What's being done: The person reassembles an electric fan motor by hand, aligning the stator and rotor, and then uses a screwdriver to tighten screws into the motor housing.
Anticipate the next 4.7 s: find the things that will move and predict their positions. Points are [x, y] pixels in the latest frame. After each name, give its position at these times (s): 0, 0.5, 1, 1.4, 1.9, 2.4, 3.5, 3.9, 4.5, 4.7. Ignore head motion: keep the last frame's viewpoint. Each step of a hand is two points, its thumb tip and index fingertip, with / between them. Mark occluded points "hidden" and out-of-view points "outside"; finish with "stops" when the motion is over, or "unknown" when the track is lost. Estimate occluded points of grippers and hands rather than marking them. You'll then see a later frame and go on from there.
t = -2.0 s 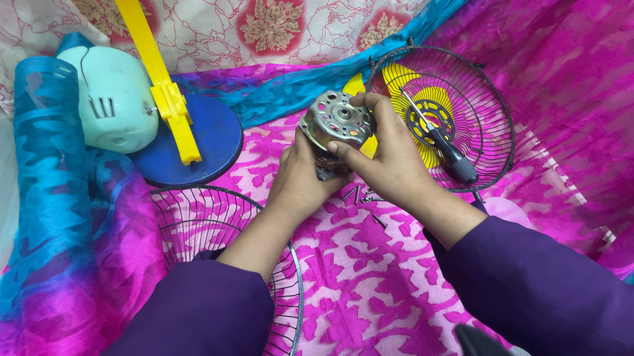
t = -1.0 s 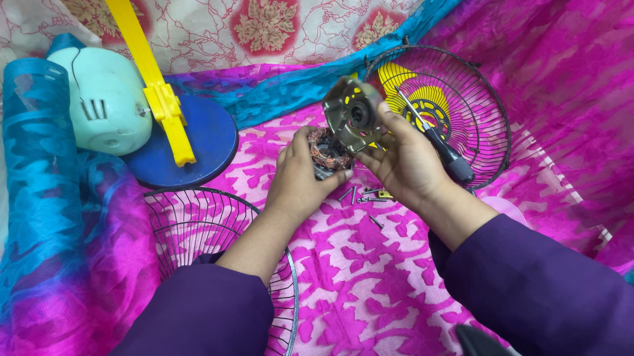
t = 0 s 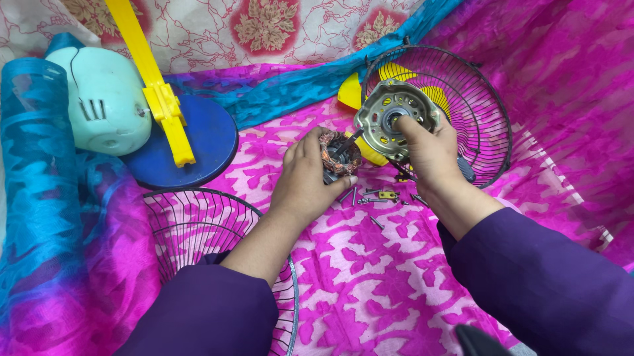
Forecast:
perforated silver motor end cover: [397, 120] [352, 130] [359, 138] [354, 135] [351, 136] [341, 154] [344, 158] [342, 156] [338, 145] [335, 150]
motor body with copper windings and shaft: [339, 157] [339, 161] [337, 163] [332, 162] [331, 163] [331, 179] [333, 182] [328, 180] [323, 177] [323, 180]
left hand: [355, 182]/[319, 130] [352, 181]/[318, 128] [355, 180]/[318, 127] [351, 180]/[315, 126] [352, 179]/[315, 126] [359, 199]/[314, 127] [320, 181]/[313, 152] [313, 178]/[304, 154] [308, 185]/[297, 166] [308, 182]/[297, 165]
right hand: [400, 118]/[402, 100] [364, 140]/[359, 111] [374, 152]/[369, 117] [353, 165]/[370, 119] [347, 169]/[362, 113] [358, 150]/[357, 139] [338, 176]/[359, 135] [330, 174]/[352, 138] [329, 173]/[348, 113] [326, 177]/[344, 126]

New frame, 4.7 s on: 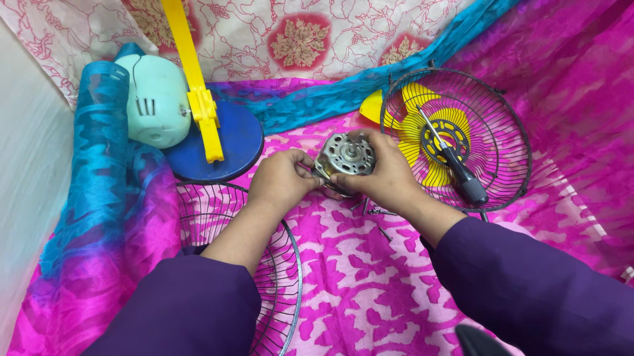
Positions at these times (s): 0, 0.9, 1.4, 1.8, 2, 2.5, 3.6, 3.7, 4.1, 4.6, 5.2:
perforated silver motor end cover: [347, 157] [346, 162] [334, 166] [335, 166] [335, 166] [342, 168] [348, 163] [348, 163] [344, 161] [346, 163] [335, 155]
motor body with copper windings and shaft: [334, 185] [337, 191] [336, 191] [336, 192] [338, 192] [342, 194] [349, 191] [349, 191] [346, 191] [347, 190] [337, 183]
long silver screw: hidden hidden [357, 208] [357, 208] [357, 208] [363, 195] [349, 185] [349, 184] [349, 182] [354, 183] [347, 177]
left hand: [320, 185]/[312, 169] [328, 180]/[307, 152] [321, 168]/[326, 129] [325, 168]/[321, 141] [325, 167]/[321, 142] [332, 164]/[328, 146] [352, 176]/[332, 134] [353, 177]/[332, 134] [351, 188]/[327, 134] [354, 188]/[330, 134] [338, 173]/[310, 127]
right hand: [336, 181]/[357, 136] [337, 189]/[350, 143] [327, 202]/[359, 139] [400, 200]/[388, 178] [392, 195]/[385, 183] [371, 198]/[373, 186] [362, 191]/[361, 181] [363, 193]/[360, 181] [372, 192]/[360, 176] [361, 189]/[364, 180] [360, 187]/[357, 165]

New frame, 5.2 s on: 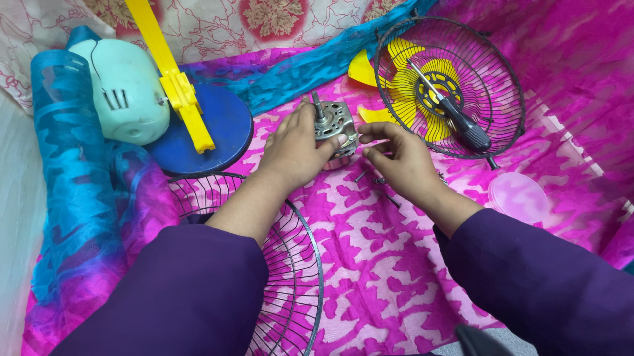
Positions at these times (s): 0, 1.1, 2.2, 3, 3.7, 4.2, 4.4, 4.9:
perforated silver motor end cover: [334, 124] [347, 119] [357, 126] stops
motor body with copper windings and shaft: [340, 152] [351, 145] [343, 152] stops
black-handled screwdriver: [451, 110] [451, 110] [451, 110] [452, 88] [464, 79] [450, 85] stops
small silver nut: hidden [376, 178] [360, 166] [332, 168] [330, 167] [331, 168] [333, 168] [338, 166]
left hand: [341, 141]/[305, 96] [338, 162]/[360, 123] [352, 170]/[351, 164] [334, 171]/[326, 168] [329, 172]/[321, 167] [329, 170]/[321, 169] [330, 171]/[321, 169] [336, 169]/[324, 171]
right hand: [366, 152]/[360, 130] [378, 190]/[377, 176] [371, 167]/[361, 164] [474, 109]/[485, 79] [538, 36]/outside [504, 34]/outside [502, 32]/outside [496, 32]/outside

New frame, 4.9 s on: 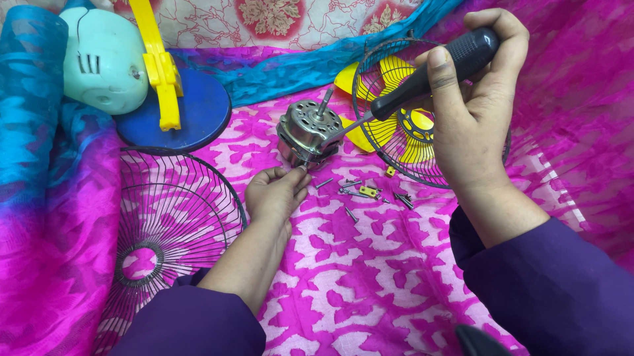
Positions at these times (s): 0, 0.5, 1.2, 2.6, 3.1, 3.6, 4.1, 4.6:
black-handled screwdriver: [399, 97] [397, 97] [398, 108] [387, 85] [341, 82] [343, 93] [345, 91] [340, 95]
right hand: [436, 47]/[475, 20] [436, 48]/[474, 25] [438, 57]/[464, 31] [424, 43]/[452, 2] [338, 7]/outside [346, 32]/outside [366, 13]/outside [377, 27]/outside

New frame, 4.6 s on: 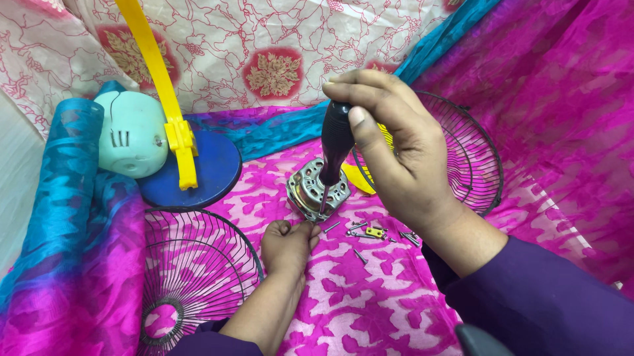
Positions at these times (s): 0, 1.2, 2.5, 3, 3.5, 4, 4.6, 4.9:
black-handled screwdriver: [332, 161] [346, 163] [340, 165] [341, 166] [339, 167] stops
left hand: [309, 224]/[293, 226] [309, 223]/[293, 226] [307, 222]/[293, 224] [308, 222]/[292, 224] [308, 223]/[293, 225] [309, 223]/[292, 224] [306, 221]/[292, 224] [299, 208]/[298, 222]
right hand: [350, 118]/[334, 94] [340, 119]/[359, 95] [344, 122]/[360, 100] [339, 131]/[350, 101] [340, 116]/[350, 97] [348, 117]/[339, 89] [337, 128]/[343, 99] [351, 132]/[343, 105]

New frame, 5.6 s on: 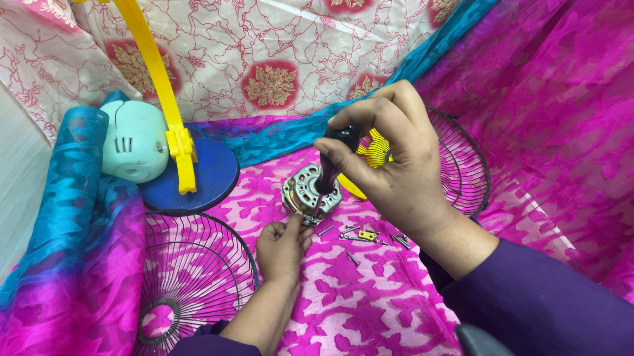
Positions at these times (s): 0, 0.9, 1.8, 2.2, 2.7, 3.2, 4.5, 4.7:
right hand: [322, 147]/[340, 123] [321, 145]/[337, 117] [320, 147]/[342, 118] [317, 147]/[333, 125] [318, 148]/[327, 123] [313, 152]/[329, 126] [320, 151]/[335, 128] [335, 140]/[327, 123]

